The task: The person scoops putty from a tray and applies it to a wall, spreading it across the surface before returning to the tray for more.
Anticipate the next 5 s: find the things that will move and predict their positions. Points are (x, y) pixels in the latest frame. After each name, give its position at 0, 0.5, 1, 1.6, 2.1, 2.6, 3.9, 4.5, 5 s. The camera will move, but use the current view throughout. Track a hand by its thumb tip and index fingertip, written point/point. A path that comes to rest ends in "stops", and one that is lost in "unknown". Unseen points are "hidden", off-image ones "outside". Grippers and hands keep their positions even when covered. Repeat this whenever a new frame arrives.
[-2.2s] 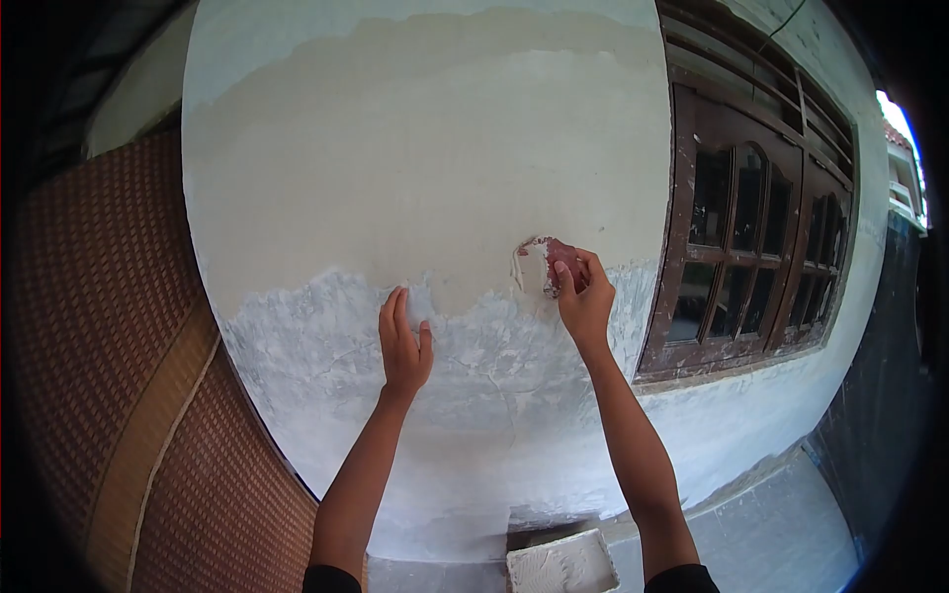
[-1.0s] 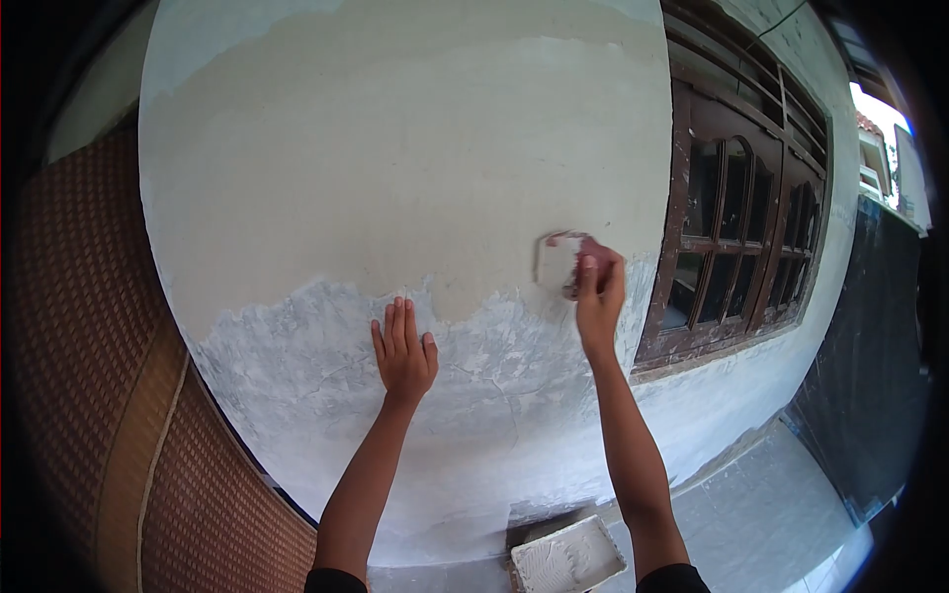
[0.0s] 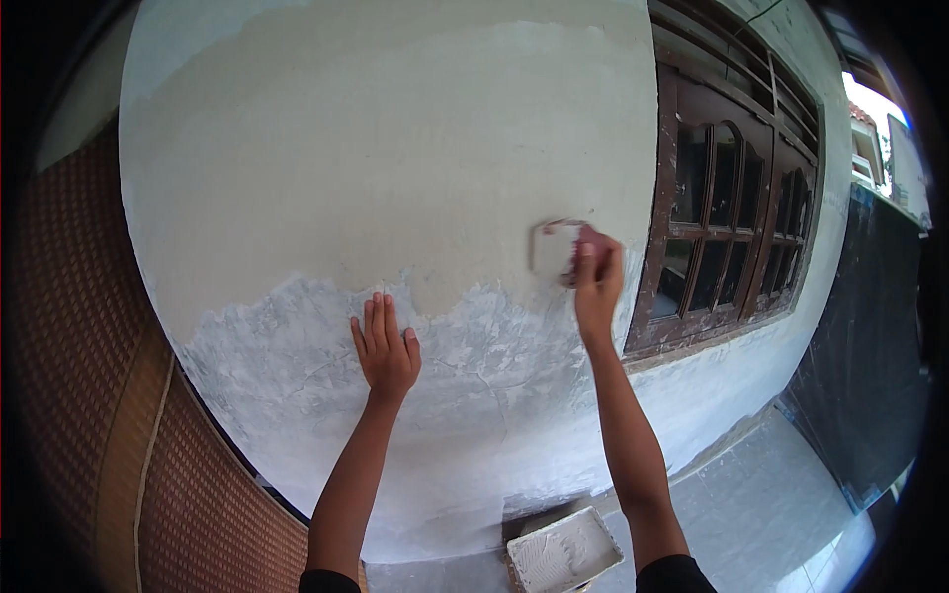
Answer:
red plastic putty scraper: (568, 252) (599, 256) (554, 248) (514, 259) (533, 260) (489, 273) (505, 282) (511, 286) (498, 269)
right hand: (591, 245)/(593, 240) (607, 247)/(607, 243) (583, 238)/(585, 233) (544, 248)/(546, 242) (538, 253)/(544, 245) (520, 263)/(524, 256) (529, 279)/(534, 271) (543, 280)/(543, 275) (526, 264)/(528, 257)

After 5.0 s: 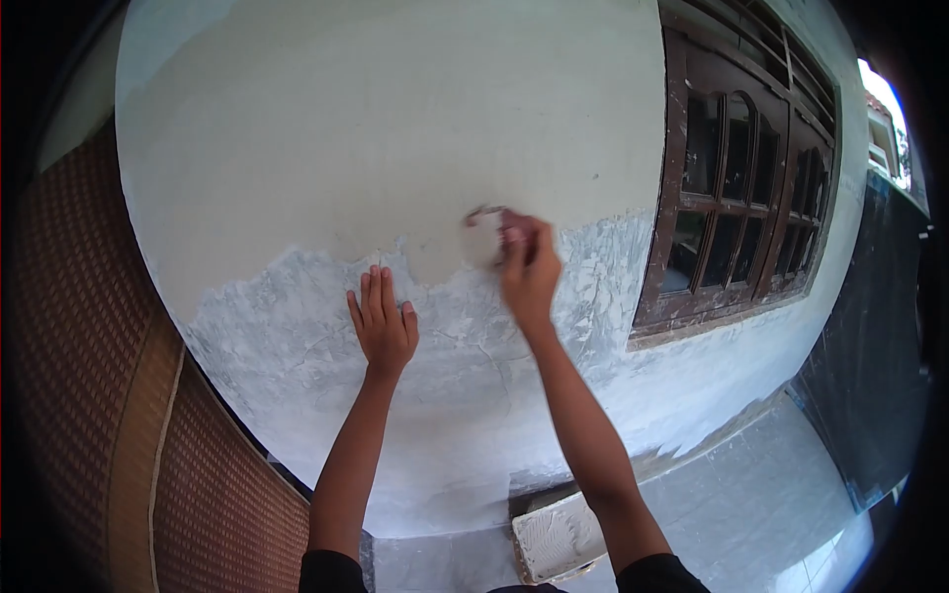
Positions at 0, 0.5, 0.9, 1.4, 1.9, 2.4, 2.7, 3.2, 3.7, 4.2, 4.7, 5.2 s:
red plastic putty scraper: (497, 237) (540, 231) (523, 231) (549, 215) (632, 196) (633, 186) (608, 200) (590, 207) (610, 201) (590, 201) (600, 216) (621, 183)
right hand: (525, 232)/(528, 225) (562, 223)/(562, 217) (553, 217)/(557, 208) (575, 207)/(576, 202) (644, 188)/(649, 186) (644, 213)/(650, 207) (609, 231)/(609, 222) (589, 244)/(588, 227) (607, 236)/(609, 221) (591, 237)/(585, 221) (607, 248)/(604, 234) (642, 177)/(645, 174)

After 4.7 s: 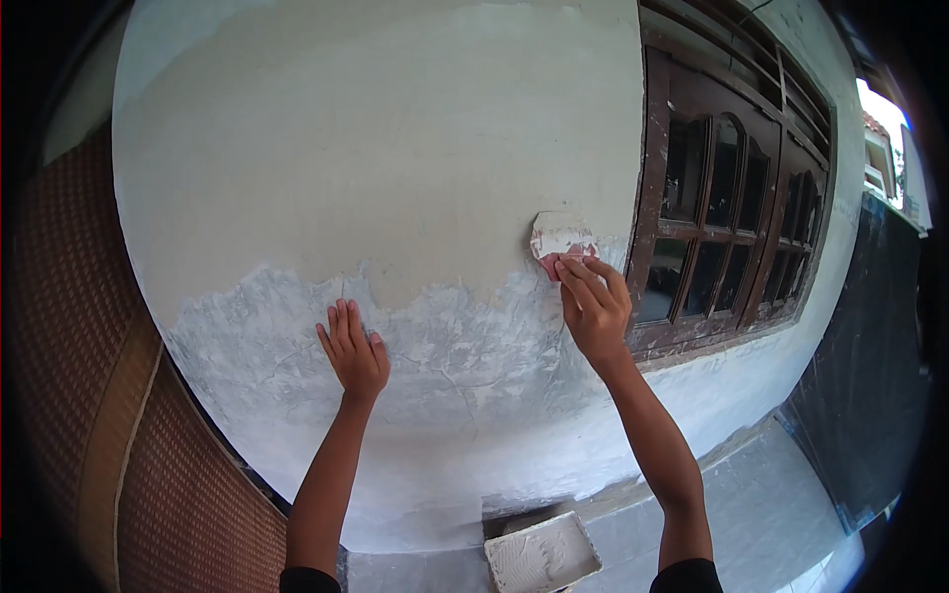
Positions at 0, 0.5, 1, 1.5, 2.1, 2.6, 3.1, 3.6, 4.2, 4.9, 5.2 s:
red plastic putty scraper: (564, 245) (591, 210) (599, 207) (581, 207) (583, 211) (625, 220) (587, 213) (634, 215) (567, 227) (523, 245) (607, 228)
right hand: (570, 278)/(566, 264) (612, 204)/(617, 201) (613, 202)/(624, 200) (613, 188)/(617, 182) (611, 199)/(615, 195) (628, 210)/(634, 207) (614, 206)/(623, 200) (639, 207)/(644, 207) (594, 215)/(598, 209) (559, 228)/(557, 219) (619, 227)/(620, 220)

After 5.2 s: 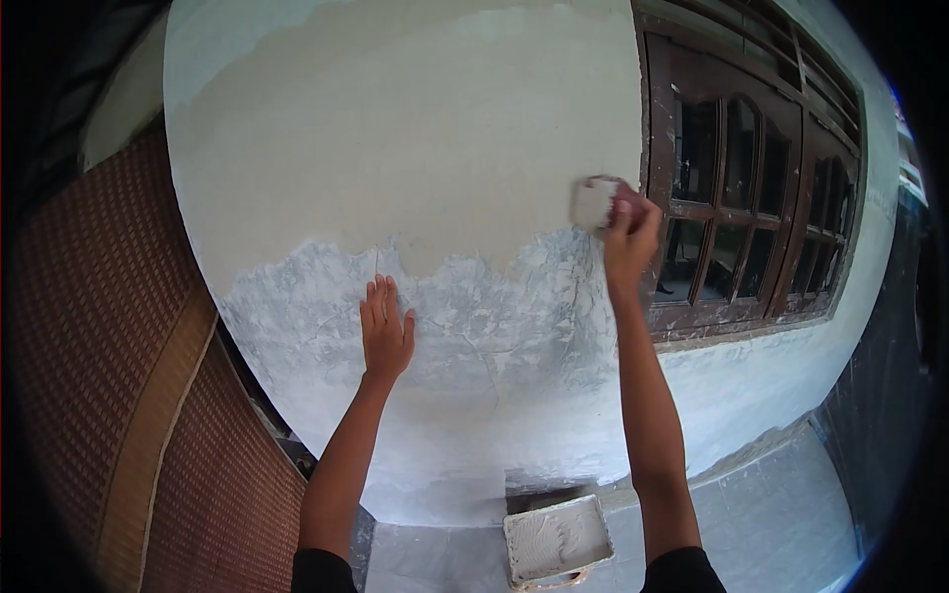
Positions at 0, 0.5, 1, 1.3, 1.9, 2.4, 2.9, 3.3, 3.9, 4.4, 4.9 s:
red plastic putty scraper: (607, 205) (602, 218) (576, 381) (574, 479) (569, 552) (564, 525) (549, 530) (541, 516) (524, 545) (543, 534) (521, 547)
left hand: (408, 314)/(391, 279) (392, 335)/(380, 298) (415, 400)/(415, 386) (453, 470)/(457, 462) (494, 561)/(495, 555) (506, 558)/(504, 549) stops
right hand: (617, 203)/(619, 197) (619, 216)/(626, 215) (591, 377)/(591, 374) (586, 477)/(587, 474) (574, 548)/(579, 546) (568, 523)/(570, 519) (552, 531)/(550, 527) (545, 517)/(544, 513) (529, 545)/(526, 541) (546, 530)/(548, 526) (526, 546)/(524, 542)

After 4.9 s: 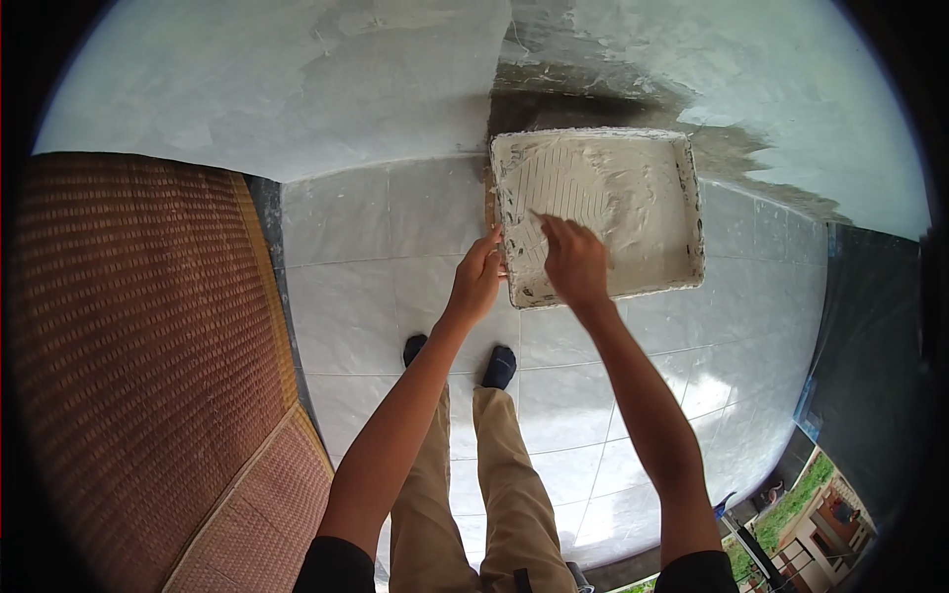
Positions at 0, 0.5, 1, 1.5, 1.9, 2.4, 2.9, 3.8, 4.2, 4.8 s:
red plastic putty scraper: (541, 227) (544, 241) (539, 246) (631, 221) hidden hidden hidden hidden hidden hidden
left hand: (494, 254)/(501, 224) (494, 254)/(500, 226) (491, 252)/(496, 227) (482, 186)/(490, 142) unknown
right hand: (553, 227)/(547, 215) (556, 234)/(557, 228) (559, 231)/(550, 226) (662, 222)/(652, 200) unknown

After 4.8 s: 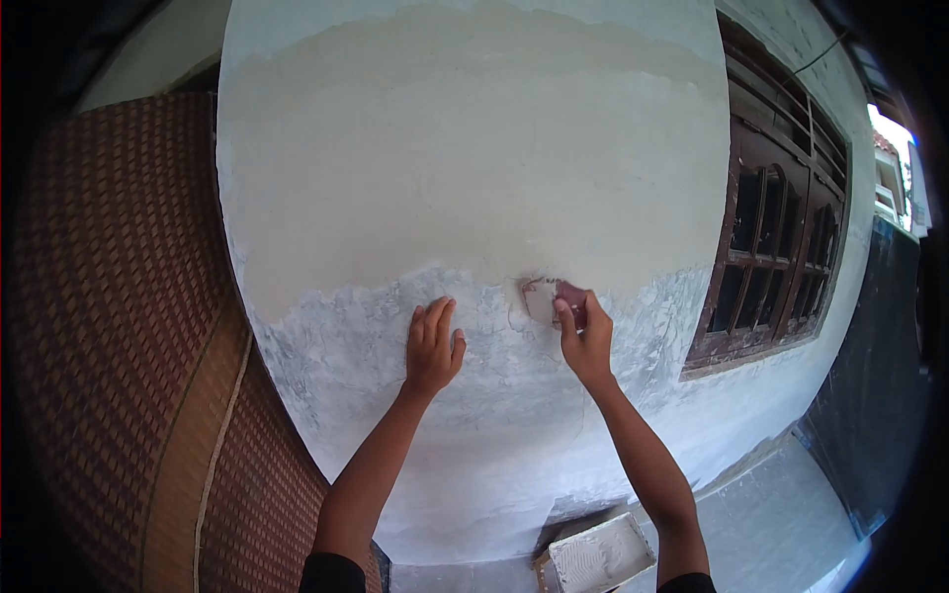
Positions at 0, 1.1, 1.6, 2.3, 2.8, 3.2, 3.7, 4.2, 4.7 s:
red plastic putty scraper: (556, 302) (579, 290) (591, 285) (568, 283) (566, 289) (603, 282) (583, 294) (592, 292) (638, 277)
right hand: (558, 304)/(562, 302) (583, 286)/(586, 290) (590, 281)/(590, 284) (585, 277)/(589, 278) (588, 280)/(593, 278) (606, 277)/(607, 279) (597, 288)/(604, 286) (616, 284)/(617, 284) (636, 269)/(638, 269)

